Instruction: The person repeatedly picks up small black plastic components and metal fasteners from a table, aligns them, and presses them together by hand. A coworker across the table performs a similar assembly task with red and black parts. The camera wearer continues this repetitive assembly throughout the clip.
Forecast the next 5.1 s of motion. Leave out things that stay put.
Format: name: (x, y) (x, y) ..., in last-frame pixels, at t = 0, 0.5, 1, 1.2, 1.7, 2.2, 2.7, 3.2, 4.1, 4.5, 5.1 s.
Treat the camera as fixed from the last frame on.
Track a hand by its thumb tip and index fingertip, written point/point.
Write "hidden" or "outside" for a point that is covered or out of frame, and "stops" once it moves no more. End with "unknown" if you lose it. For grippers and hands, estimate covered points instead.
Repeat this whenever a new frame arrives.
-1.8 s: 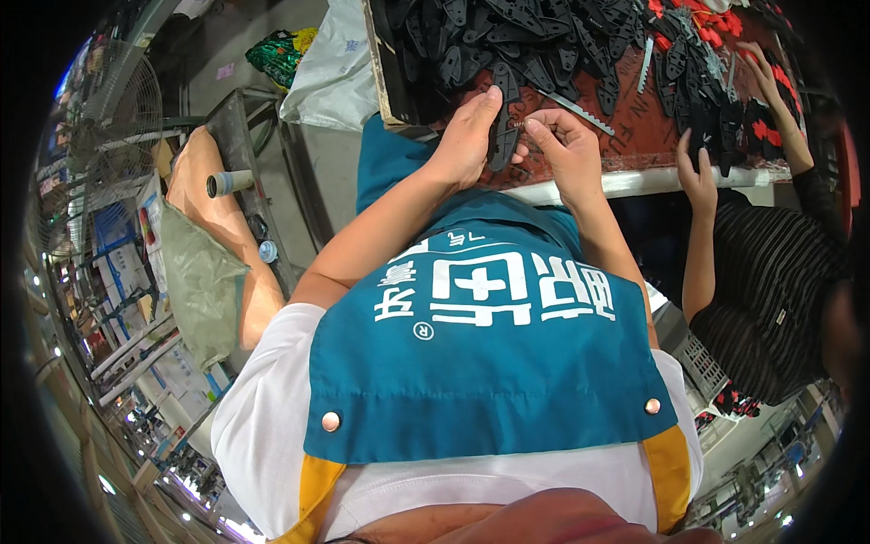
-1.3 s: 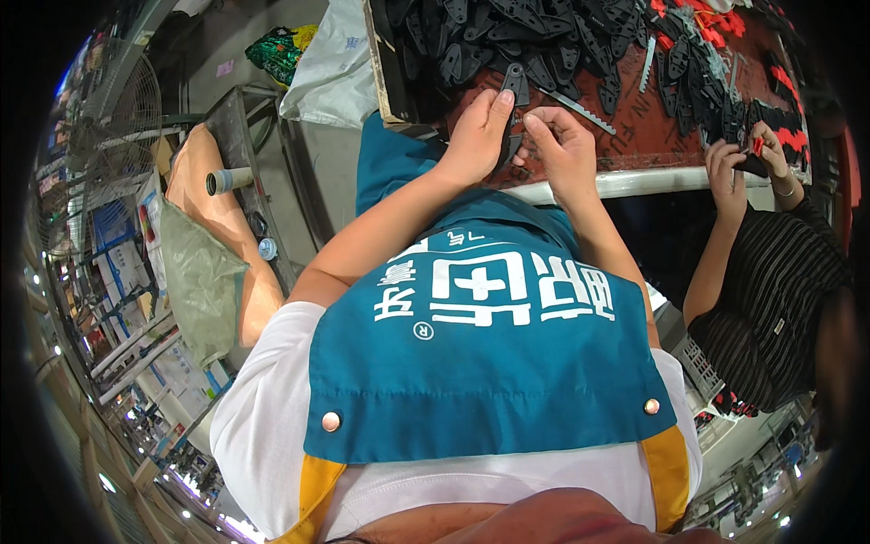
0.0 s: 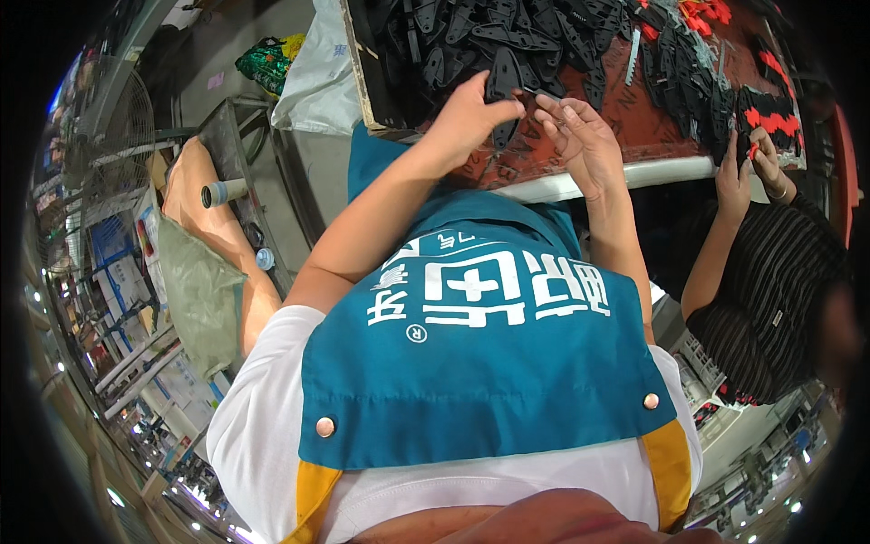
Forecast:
black plastic plate: (503, 95) (508, 107) (498, 112) (495, 114) (506, 121) (511, 116) hidden hidden hidden hidden hidden
black plastic plate: hidden hidden hidden hidden hidden hidden hidden (527, 23) (542, 93) (549, 94) (647, 65)
left hand: (523, 106)/(522, 92) (535, 118)/(524, 103) (523, 114)/(517, 110) (521, 110)/(516, 109) (502, 91)/(519, 100) (511, 96)/(521, 89) (509, 54)/(515, 36) (520, 50)/(515, 39) (539, 107)/(538, 98) (544, 114)/(542, 102) (569, 2)/outside
right hand: (568, 109)/(560, 99) (554, 100)/(535, 91) (534, 114)/(529, 114) (550, 113)/(538, 113) (539, 110)/(534, 106) (529, 119)/(523, 117) (645, 103)/(633, 97) (589, 109)/(584, 98) (566, 97)/(561, 94) (571, 95)/(556, 106) (647, 93)/(641, 88)

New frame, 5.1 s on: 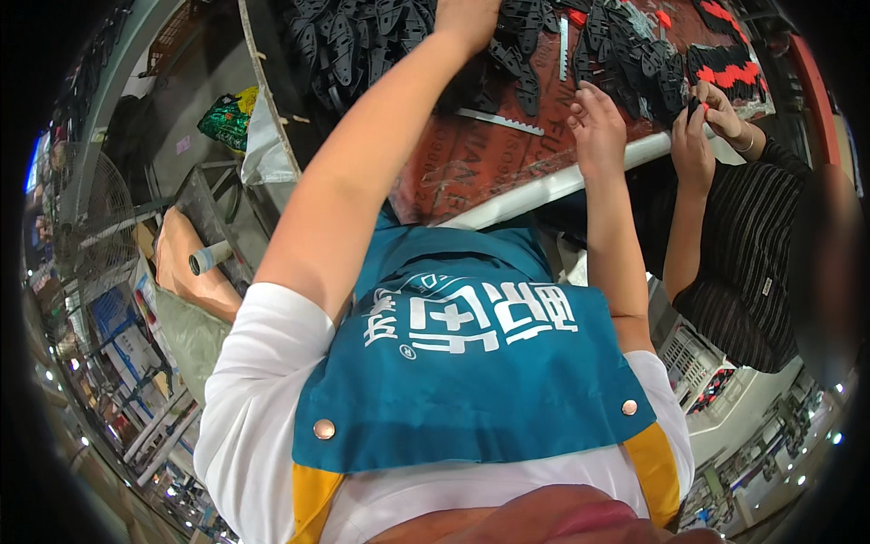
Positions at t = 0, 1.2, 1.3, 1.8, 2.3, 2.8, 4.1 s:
black plastic plate: hidden (483, 78) (476, 85) (500, 90) hidden hidden hidden
black plastic plate: hidden hidden hidden hidden hidden (410, 63) (500, 91)
left hand: (491, 10)/outside (471, 76)/(478, 74) (464, 85)/(472, 79) (473, 103)/(465, 92) (463, 18)/(470, 8) (406, 47)/(415, 46) (494, 89)/(492, 76)
right hand: (587, 87)/(581, 82) (507, 81)/(505, 76) (501, 89)/(498, 84) (527, 88)/(518, 99) (544, 82)/(539, 79) (455, 61)/(457, 55) (523, 80)/(517, 98)

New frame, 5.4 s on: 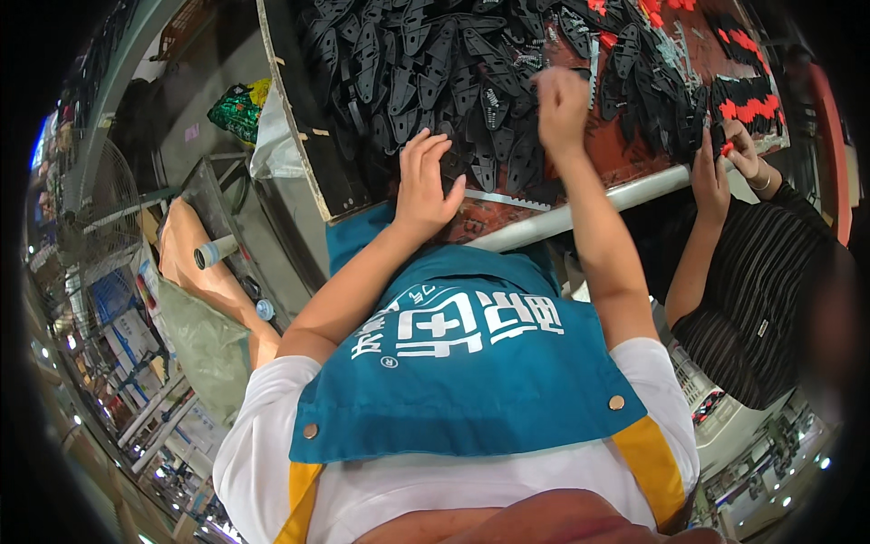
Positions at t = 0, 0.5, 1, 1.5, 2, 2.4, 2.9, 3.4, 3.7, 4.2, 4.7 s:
black plastic plate: hidden hidden hidden hidden (453, 148) (462, 171) (469, 169) (478, 172) hidden hidden hidden
small metal fastener: hidden hidden hidden (529, 130) (521, 156) (513, 163) (489, 169) hidden hidden hidden hidden
left hand: (460, 178)/(449, 143) (478, 201)/(488, 173) (473, 189)/(452, 135) (463, 148)/(454, 131) (459, 189)/(438, 162) (463, 183)/(472, 148) (460, 168)/(463, 140) (476, 181)/(474, 154) (435, 199)/(421, 180) (455, 182)/(446, 160) (458, 176)/(460, 162)
right hand: (531, 83)/(539, 69) (530, 75)/(535, 58) (508, 129)/(519, 119) (533, 127)/(531, 129) (528, 163)/(524, 154) (522, 168)/(513, 162) (497, 175)/(496, 167) (492, 171)/(491, 181) (629, 102)/(613, 97) (543, 128)/(551, 124) (486, 178)/(483, 168)

